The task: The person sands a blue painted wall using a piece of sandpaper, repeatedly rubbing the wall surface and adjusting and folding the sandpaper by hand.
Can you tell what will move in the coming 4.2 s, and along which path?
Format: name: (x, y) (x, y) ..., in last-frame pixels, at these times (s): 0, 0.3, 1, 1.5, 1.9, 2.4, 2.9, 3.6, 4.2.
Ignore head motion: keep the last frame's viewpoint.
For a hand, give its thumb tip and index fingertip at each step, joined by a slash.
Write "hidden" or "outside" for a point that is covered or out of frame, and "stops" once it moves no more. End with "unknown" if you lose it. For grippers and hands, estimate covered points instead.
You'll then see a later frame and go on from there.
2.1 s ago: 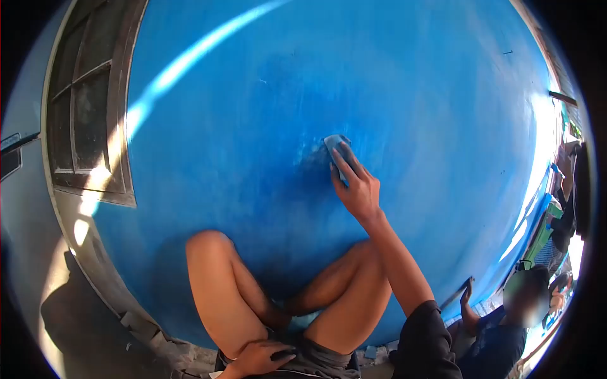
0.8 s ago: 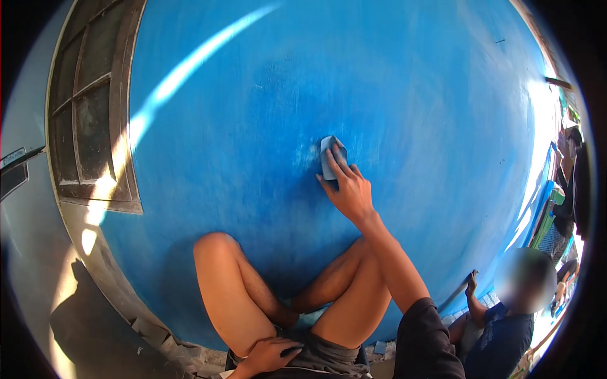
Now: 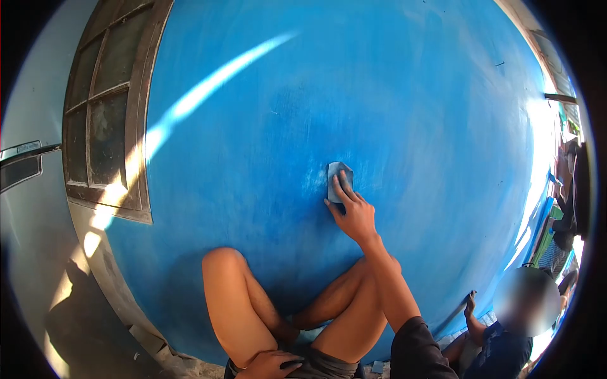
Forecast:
blue-dusted sandpaper: (340, 180) (340, 178) (340, 178) (339, 179) (341, 179) (338, 173) (339, 171) (347, 168) (351, 167)
right hand: (329, 200)/(335, 176) (331, 198)/(335, 177) (333, 197)/(334, 178) (338, 195)/(339, 187) (336, 197)/(334, 182) (333, 200)/(331, 174) (326, 194)/(331, 168) (332, 184)/(338, 162) (331, 182)/(344, 162)

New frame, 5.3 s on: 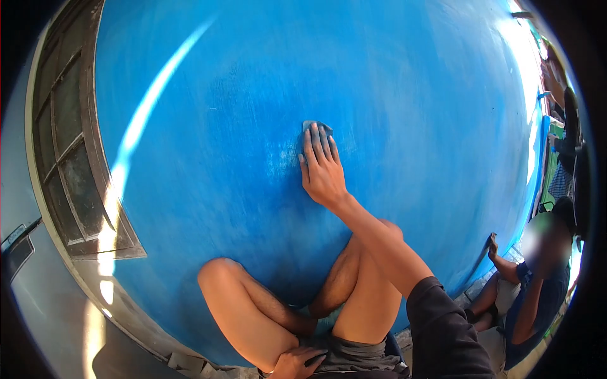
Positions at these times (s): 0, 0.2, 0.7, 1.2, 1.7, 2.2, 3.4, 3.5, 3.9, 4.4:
blue-dusted sandpaper: (318, 137) (317, 138) (317, 139) (316, 138) hidden hidden (263, 154) (283, 137) (304, 154) (372, 131)

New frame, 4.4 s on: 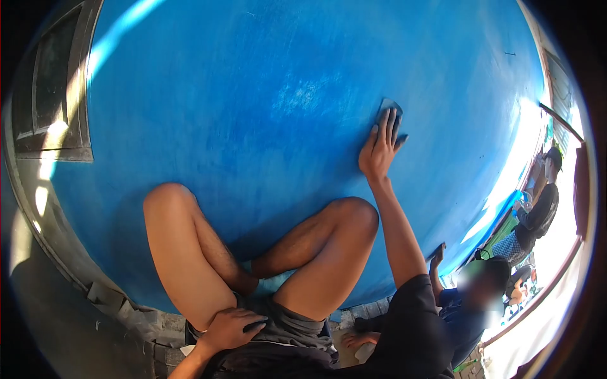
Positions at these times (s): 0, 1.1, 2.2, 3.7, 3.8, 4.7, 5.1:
blue-dusted sandpaper: (389, 115) (410, 119) (357, 100) (290, 132) (289, 129) (391, 138) (406, 103)
right hand: (364, 132)/(371, 111) (395, 118)/(409, 106) (325, 108)/(339, 84) (283, 153)/(285, 129) (280, 147)/(282, 122) (368, 135)/(389, 125) (375, 107)/(390, 87)

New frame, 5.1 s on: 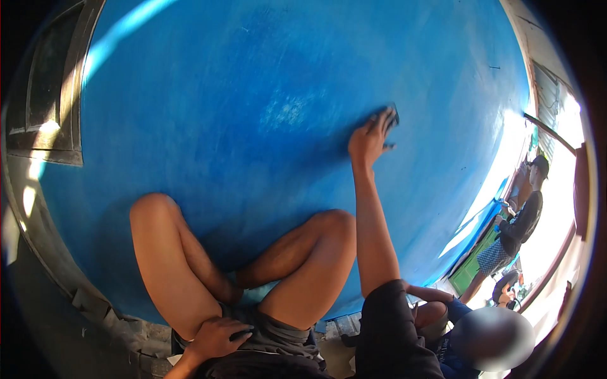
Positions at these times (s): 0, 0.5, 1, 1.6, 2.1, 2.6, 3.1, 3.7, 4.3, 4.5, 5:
blue-dusted sandpaper: (388, 118) (340, 81) (292, 84) (279, 85) (324, 77) (274, 214) (240, 276) (223, 279) (217, 286) (217, 286) (233, 291)
left hand: (250, 336)/(250, 329) (252, 337)/(252, 327) (251, 337)/(249, 328) (252, 336)/(249, 328) (250, 337)/(250, 328) (251, 333)/(252, 323) (230, 286)/(224, 274) (216, 293)/(208, 284) (210, 291)/(200, 284) (211, 290)/(202, 284) (219, 291)/(214, 286)
right hand: (358, 122)/(374, 103) (318, 111)/(319, 79) (280, 107)/(281, 79) (278, 108)/(273, 84) (302, 103)/(303, 75) (294, 215)/(286, 200) (263, 265)/(240, 258) (278, 257)/(243, 251) (282, 258)/(246, 250) (284, 257)/(245, 251) (271, 261)/(229, 267)

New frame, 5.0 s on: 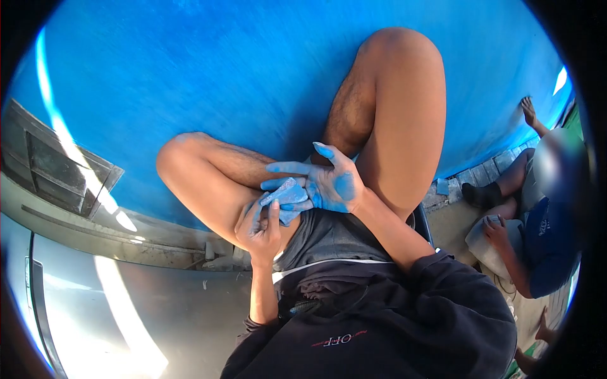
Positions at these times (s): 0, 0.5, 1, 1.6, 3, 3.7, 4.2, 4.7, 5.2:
blue-dusted sandpaper: (286, 198) (295, 201) (294, 209) (291, 200) (279, 200) (286, 199) (297, 193) (297, 199) (283, 218)
left hand: (273, 202)/(269, 197) (283, 213)/(284, 203) (291, 215)/(283, 204) (286, 210)/(260, 188) (275, 207)/(272, 202) (278, 213)/(267, 191) (282, 211)/(276, 194) (281, 209)/(271, 192) (284, 222)/(272, 198)
right hand: (317, 140)/(269, 171) (315, 139)/(273, 161) (285, 211)/(270, 179) (285, 204)/(274, 184) (290, 210)/(283, 174) (295, 205)/(290, 182) (309, 181)/(299, 178) (312, 182)/(305, 187) (296, 215)/(279, 197)

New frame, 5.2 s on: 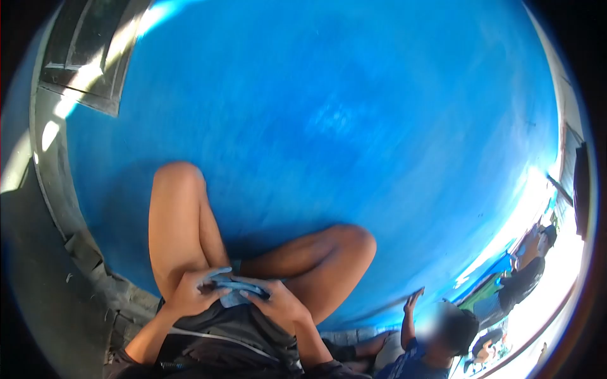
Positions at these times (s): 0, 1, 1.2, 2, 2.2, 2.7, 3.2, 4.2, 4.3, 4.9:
blue-dusted sandpaper: (230, 290) (366, 112) (359, 110) (341, 120) (356, 125) (357, 127) (355, 131) (356, 130) (364, 126) (359, 114)
left hand: (228, 293)/(228, 271) (235, 298)/(235, 283) (238, 303)/(238, 291) (247, 313)/(239, 312) (245, 314)/(244, 312) (244, 310)/(233, 307) (241, 308)/(231, 305) (249, 311)/(236, 307) (247, 306)/(235, 304) (240, 305)/(241, 302)
right hand: (246, 293)/(239, 275) (339, 128)/(353, 101) (340, 129)/(352, 103) (334, 139)/(342, 110) (342, 138)/(354, 113) (338, 140)/(354, 118) (338, 140)/(364, 122) (340, 142)/(362, 127) (344, 140)/(365, 125) (342, 129)/(359, 107)

